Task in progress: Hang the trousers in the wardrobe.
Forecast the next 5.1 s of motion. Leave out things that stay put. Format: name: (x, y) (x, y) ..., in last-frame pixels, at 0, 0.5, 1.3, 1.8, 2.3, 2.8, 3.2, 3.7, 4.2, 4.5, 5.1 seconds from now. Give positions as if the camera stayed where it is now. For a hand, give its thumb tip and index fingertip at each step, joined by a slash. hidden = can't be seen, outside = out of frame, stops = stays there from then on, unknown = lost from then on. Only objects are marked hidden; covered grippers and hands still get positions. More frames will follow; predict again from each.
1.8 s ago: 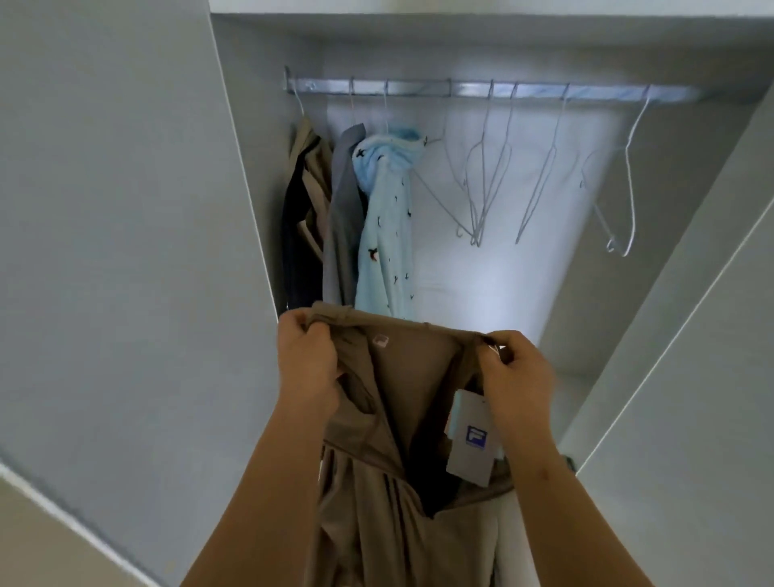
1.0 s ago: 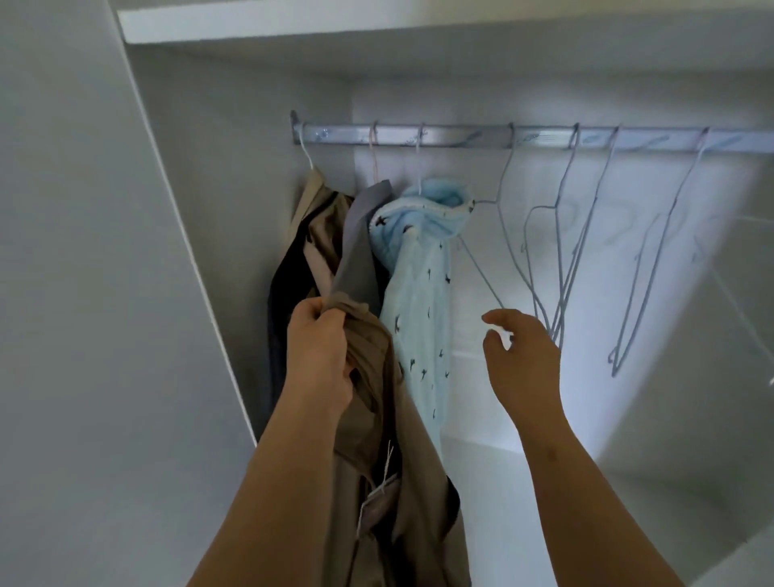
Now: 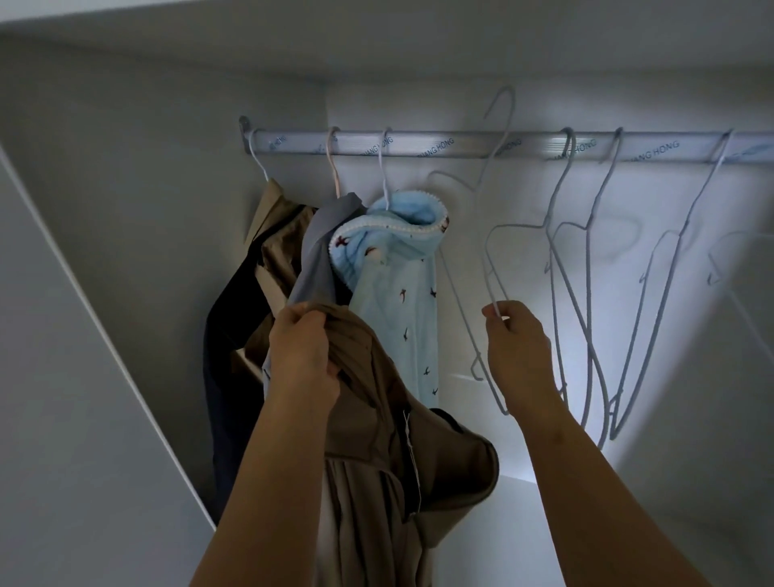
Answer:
brown collared top: (381, 454) outside hidden hidden outside outside hidden outside outside outside hidden
white wire hanger: (474, 272) (462, 345) outside outside outside outside outside outside outside outside outside
left hand: (312, 310)/(321, 302) (244, 420)/(255, 415) outside unknown
right hand: (494, 307)/(483, 309) (454, 455)/(460, 473) unknown

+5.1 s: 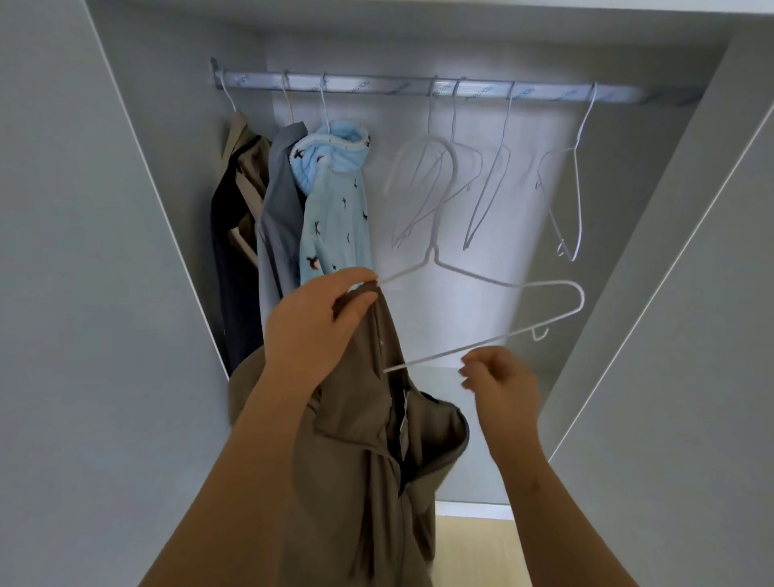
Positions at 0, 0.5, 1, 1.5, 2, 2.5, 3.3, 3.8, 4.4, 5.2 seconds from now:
brown collared top: (357, 448) (322, 436) (320, 447) (315, 441) (323, 447) (319, 462) (308, 474) (360, 480) (368, 457) (380, 483)
white wire hanger: (441, 309) (425, 304) (365, 306) (360, 301) (353, 306) (324, 320) (299, 379) (382, 368) (393, 390) (405, 386)
left hand: (370, 286)/(372, 265) (343, 277)/(352, 259) (291, 280)/(297, 266) (287, 277)/(293, 264) (290, 287)/(293, 278) (246, 293)/(256, 283) (222, 349)/(230, 345) (322, 321)/(327, 317) (330, 305)/(338, 304) (334, 288)/(343, 314)
right hand: (468, 362)/(460, 357) (373, 405)/(371, 407) (423, 402)/(427, 410) (410, 404)/(421, 401) (443, 354)/(406, 397) (467, 382)/(453, 372) (475, 383)/(482, 376) (407, 363)/(419, 366) (427, 331)/(449, 382) (442, 342)/(442, 388)

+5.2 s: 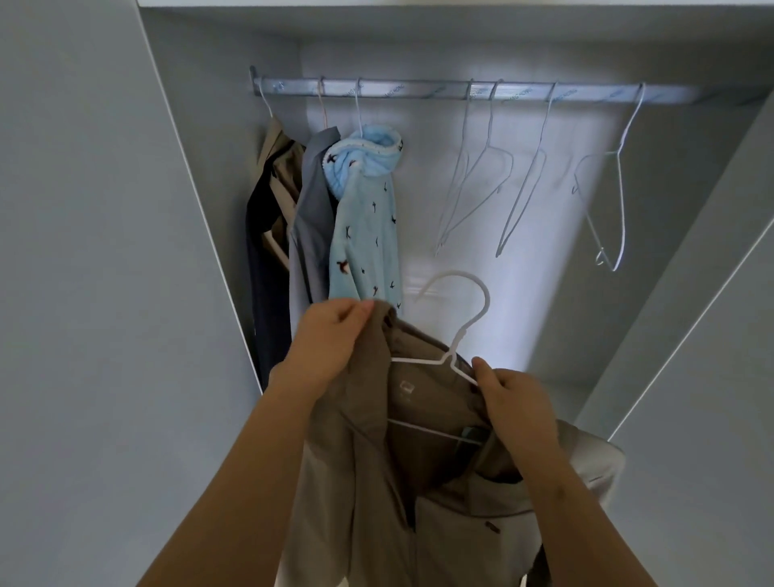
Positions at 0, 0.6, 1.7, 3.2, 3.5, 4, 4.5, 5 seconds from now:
brown collared top: (411, 496) (413, 467) (417, 489) (429, 493) (445, 490) (441, 423) (428, 336) (439, 303)
white wire hanger: (438, 397) (461, 378) (455, 395) (478, 390) (501, 387) (441, 310) (398, 202) (394, 156)
left hand: (368, 295)/(376, 321) (314, 339)/(301, 318) (289, 310)/(296, 307) (391, 310)/(396, 309) (405, 336)/(419, 338) (380, 282)/(390, 283) (352, 180)/(357, 178) (351, 192)/(354, 180)
right hand: (477, 353)/(476, 401) (504, 344)/(499, 383) (500, 355)/(504, 395) (530, 373)/(525, 378) (525, 403)/(507, 392) (454, 327)/(443, 323) (411, 211)/(409, 202) (402, 150)/(399, 139)

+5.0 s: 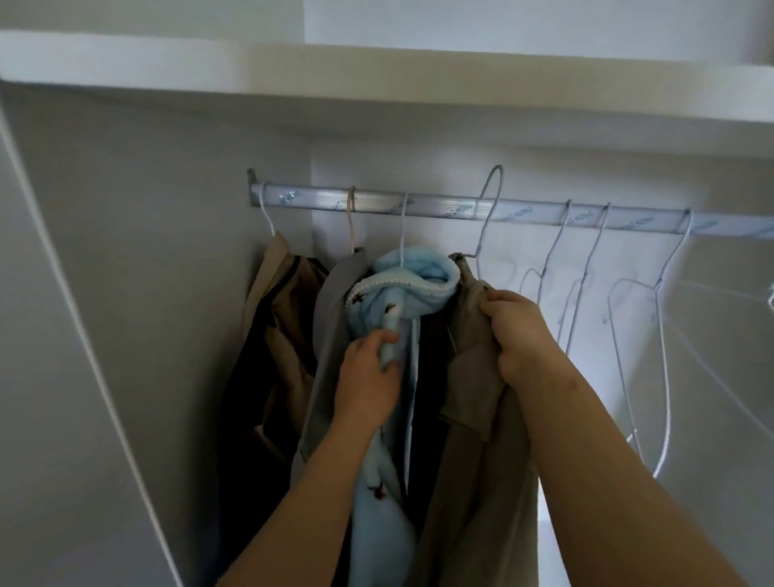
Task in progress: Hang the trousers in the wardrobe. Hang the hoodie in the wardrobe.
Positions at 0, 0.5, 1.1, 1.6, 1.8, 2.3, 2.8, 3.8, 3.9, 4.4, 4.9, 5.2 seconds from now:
brown collared top: (472, 442) (452, 446) (450, 478) (431, 433) (426, 440) (426, 440) (426, 440) hidden hidden hidden hidden hidden
white wire hanger: (469, 309) (445, 317) (445, 348) (466, 353) (466, 353) hidden hidden hidden hidden hidden hidden hidden
left hand: (396, 356)/(400, 336) (391, 368)/(399, 337) (384, 422)/(376, 389) outside outside unknown
right hand: (481, 300)/(474, 283) (431, 356)/(448, 321) (414, 433)/(438, 389) outside outside unknown

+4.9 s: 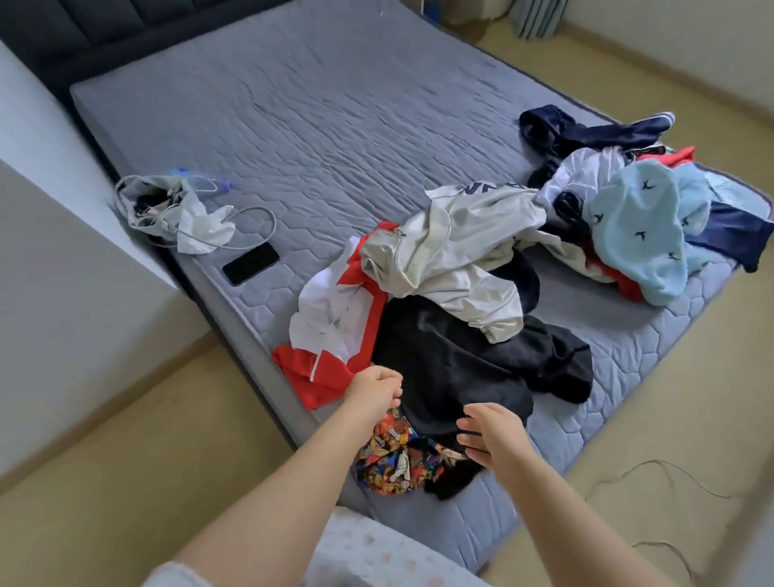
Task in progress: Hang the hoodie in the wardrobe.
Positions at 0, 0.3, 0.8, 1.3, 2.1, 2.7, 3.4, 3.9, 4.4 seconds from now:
cream jacket with dark lettering: (460, 254) (460, 254) (460, 254) (466, 274) (497, 313) (520, 354) (511, 328) (535, 360) (505, 280)
left hand: (393, 376)/(403, 376) (451, 362)/(459, 362) (454, 336)/(459, 333) (462, 329)/(466, 329) (564, 398)/(565, 372) (510, 346)/(523, 372) (567, 282)/(565, 296) (516, 349)/(553, 362) (553, 185)/(644, 195)
right hand: (466, 411)/(464, 412) (504, 358)/(499, 355) (486, 325)/(475, 297) (514, 321)/(512, 334) (555, 306)/(536, 323) (569, 371)/(567, 380) (575, 298)/(547, 303) (573, 319)/(583, 332) (621, 131)/(660, 104)

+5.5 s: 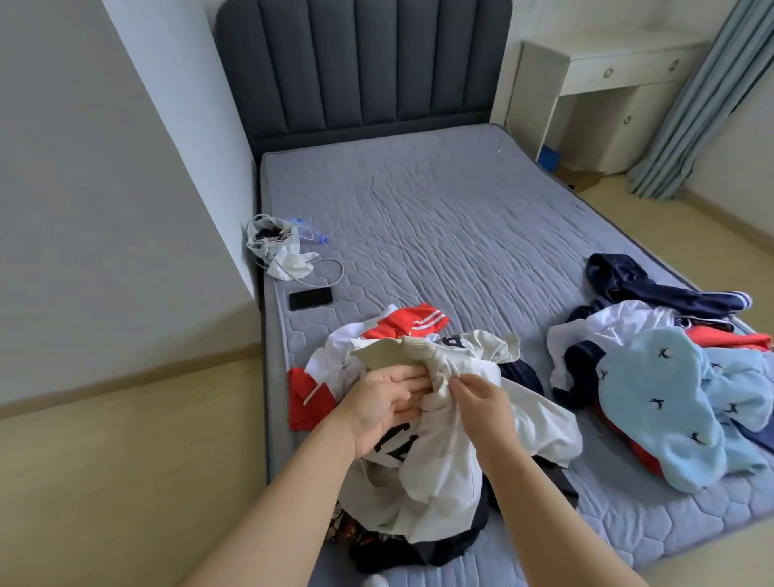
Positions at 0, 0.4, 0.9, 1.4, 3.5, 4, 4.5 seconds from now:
cream jacket with dark lettering: (441, 436) (440, 445) (452, 456) (447, 446) hidden (110, 528) outside
left hand: (409, 399)/(442, 371) (426, 375)/(428, 368) (454, 355)/(453, 351) (472, 373)/(478, 349) unknown
right hand: (451, 377)/(442, 378) (494, 397)/(499, 410) (478, 407)/(468, 398) (510, 364)/(514, 359) unknown

